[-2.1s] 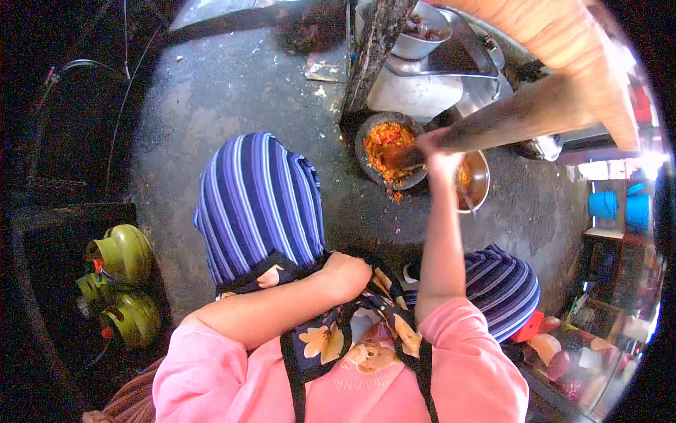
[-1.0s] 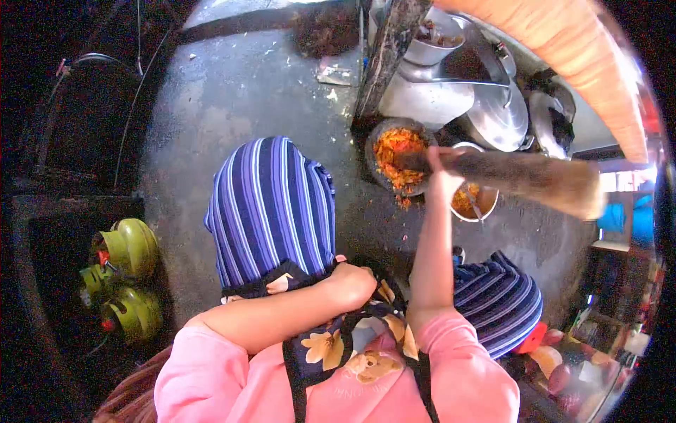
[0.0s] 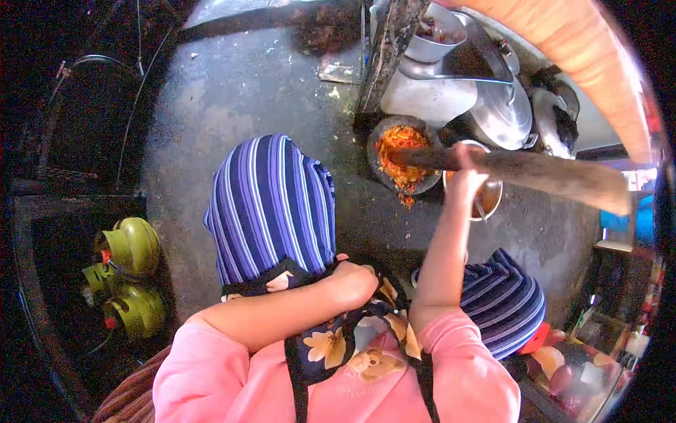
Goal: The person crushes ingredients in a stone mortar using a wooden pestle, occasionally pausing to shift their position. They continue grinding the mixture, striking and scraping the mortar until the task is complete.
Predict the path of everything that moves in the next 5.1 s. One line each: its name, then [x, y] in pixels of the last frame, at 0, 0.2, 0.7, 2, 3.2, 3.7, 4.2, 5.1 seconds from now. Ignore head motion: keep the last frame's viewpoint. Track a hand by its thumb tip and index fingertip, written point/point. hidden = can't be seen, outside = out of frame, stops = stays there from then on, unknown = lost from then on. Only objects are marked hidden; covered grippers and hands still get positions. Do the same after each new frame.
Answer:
long wooden pestle: [512, 169] [542, 156] [539, 157] [528, 130] [500, 166] [500, 168] [499, 171] [522, 137]
left hand: [363, 286]/[362, 280] [362, 286]/[364, 281] [362, 286]/[362, 284] [360, 287]/[359, 280] outside/[482, 404] [376, 394]/[402, 371] [400, 345]/[404, 335] [369, 308]/[377, 302]
right hand: [457, 145]/[473, 146] [496, 134]/[503, 135] [489, 130]/[494, 136] [445, 131]/[458, 130] [446, 145]/[452, 144] [427, 141]/[439, 141] [433, 144]/[447, 143] [442, 138]/[454, 137]

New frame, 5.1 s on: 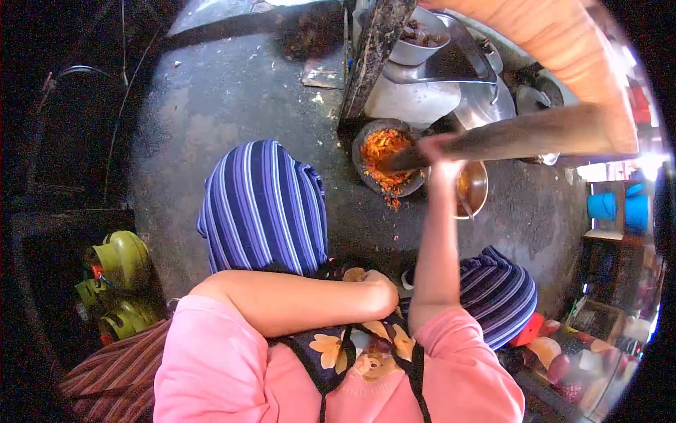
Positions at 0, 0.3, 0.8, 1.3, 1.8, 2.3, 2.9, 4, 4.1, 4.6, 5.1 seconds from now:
long wooden pestle: [507, 137] [525, 144] [530, 143] [528, 139] [525, 144] [527, 150] [512, 163] [485, 182] [492, 179] [497, 179] [502, 167]
right hand: [427, 142]/[439, 139] [453, 130]/[468, 132] [446, 134]/[459, 135] [445, 132]/[457, 133] [449, 127]/[464, 128] [464, 127]/[475, 129] [446, 138]/[459, 140] [432, 154]/[441, 153] [443, 152]/[455, 153] [439, 153]/[453, 152] [434, 149]/[448, 149]

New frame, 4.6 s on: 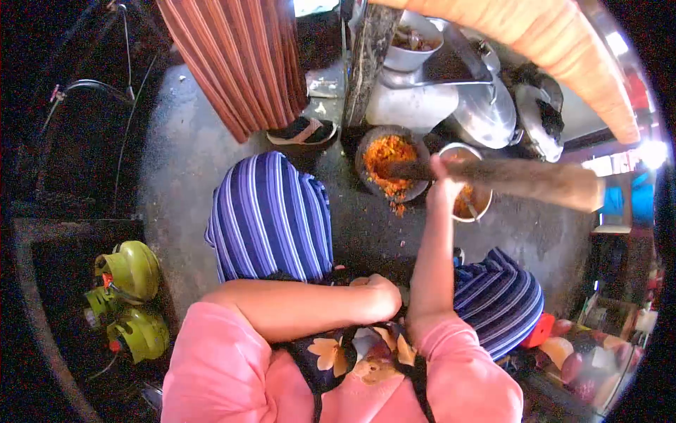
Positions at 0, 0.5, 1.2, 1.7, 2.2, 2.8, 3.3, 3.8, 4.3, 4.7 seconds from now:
long wooden pestle: [496, 177] [501, 165] [524, 151] [525, 164] [521, 166] [486, 187] [486, 182] [487, 181] [486, 178] [493, 146]
right hand: [437, 155]/[452, 154] [432, 151]/[446, 151] [443, 134]/[454, 136] [447, 137]/[459, 139] [449, 145]/[459, 146] [433, 158]/[447, 154] [432, 160]/[449, 152] [425, 157]/[438, 154] [424, 161]/[436, 157] [425, 156]/[433, 154]

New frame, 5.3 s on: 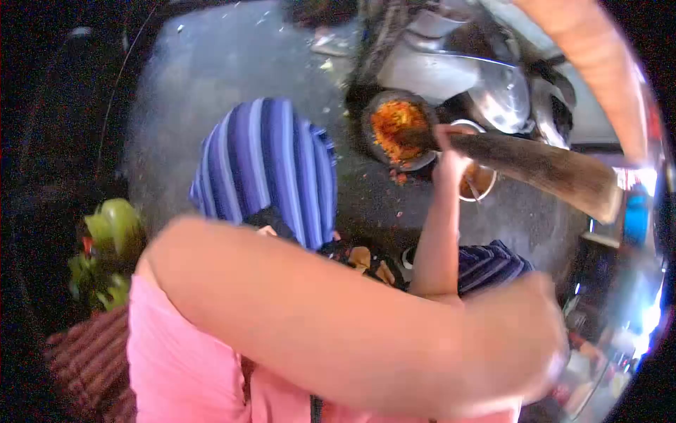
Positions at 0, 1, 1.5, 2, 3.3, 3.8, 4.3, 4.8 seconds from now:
long wooden pestle: [512, 157] [516, 148] [533, 148] [525, 118] [500, 171] [501, 165] stops
left hand: [496, 354]/[492, 340] [383, 347]/[414, 321] [344, 226]/[381, 191] [384, 163]/[397, 143] [368, 140]/[375, 131] [367, 136]/[378, 132] stops
right hand: [444, 127]/[455, 127] [441, 115]/[456, 116] [460, 121]/[475, 122] [468, 121]/[475, 126] [438, 130]/[453, 132] [444, 131]/[464, 130] [448, 132]/[465, 134] [443, 131]/[459, 130]

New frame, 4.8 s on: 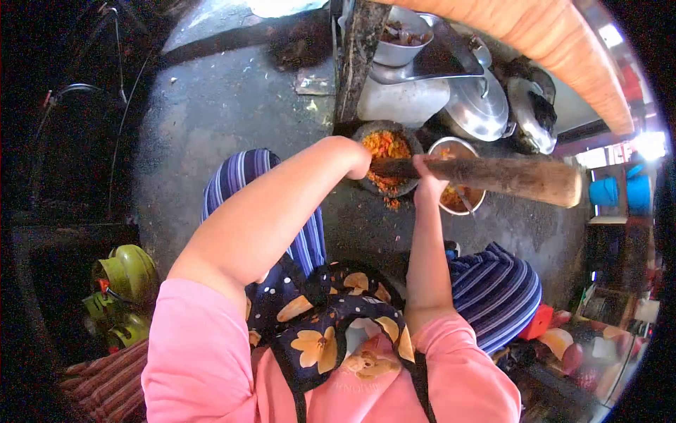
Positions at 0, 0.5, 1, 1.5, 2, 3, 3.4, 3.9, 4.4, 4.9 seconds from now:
long wooden pestle: [477, 173] [475, 166] [477, 163] [488, 164] [484, 145] [537, 143] [478, 151] [466, 151] [513, 162] [510, 159]
left hand: [347, 170]/[359, 168] [346, 171]/[357, 169] [387, 247]/[392, 237] [350, 395]/[377, 375] [328, 305]/[335, 282] [284, 185]/[278, 156] [286, 183]/[283, 158] [281, 184]/[274, 159] [290, 172]/[266, 158] [286, 175]/[262, 171]
right hand: [417, 155]/[433, 150] [407, 155]/[418, 153] [411, 147]/[422, 147] [409, 147]/[429, 139] [408, 136]/[421, 132] [447, 133]/[455, 137] [424, 148]/[435, 150] [426, 146]/[436, 146] [434, 141]/[449, 142] [443, 141]/[455, 145]

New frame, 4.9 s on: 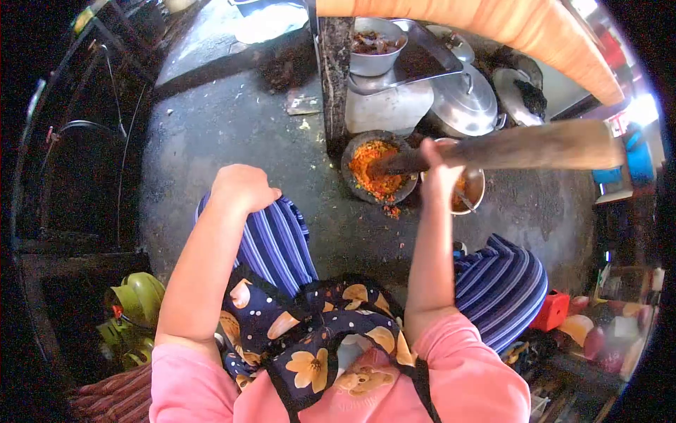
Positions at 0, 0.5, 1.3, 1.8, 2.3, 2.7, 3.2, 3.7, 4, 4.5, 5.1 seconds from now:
long wooden pestle: [496, 150] [493, 149] [457, 150] [449, 140] [454, 151] [480, 144] [466, 150] [464, 146] [489, 126] [482, 116] [485, 109]
left hand: [276, 195]/[254, 193] [280, 193]/[258, 191] [278, 188]/[261, 186] [281, 190]/[261, 189] [270, 189]/[262, 187] [276, 188]/[264, 186] [275, 188]/[267, 186] [275, 189]/[266, 186] [278, 189]/[268, 186] [272, 189]/[269, 187] [272, 189]/[262, 187]
right hand: [426, 143]/[439, 144] [430, 143]/[442, 141] [393, 158]/[404, 153] [384, 155]/[394, 151] [389, 157]/[405, 146] [395, 144]/[406, 142] [405, 150]/[416, 146] [408, 153]/[417, 150] [425, 127]/[439, 125] [407, 129]/[420, 127] [401, 134]/[418, 126]

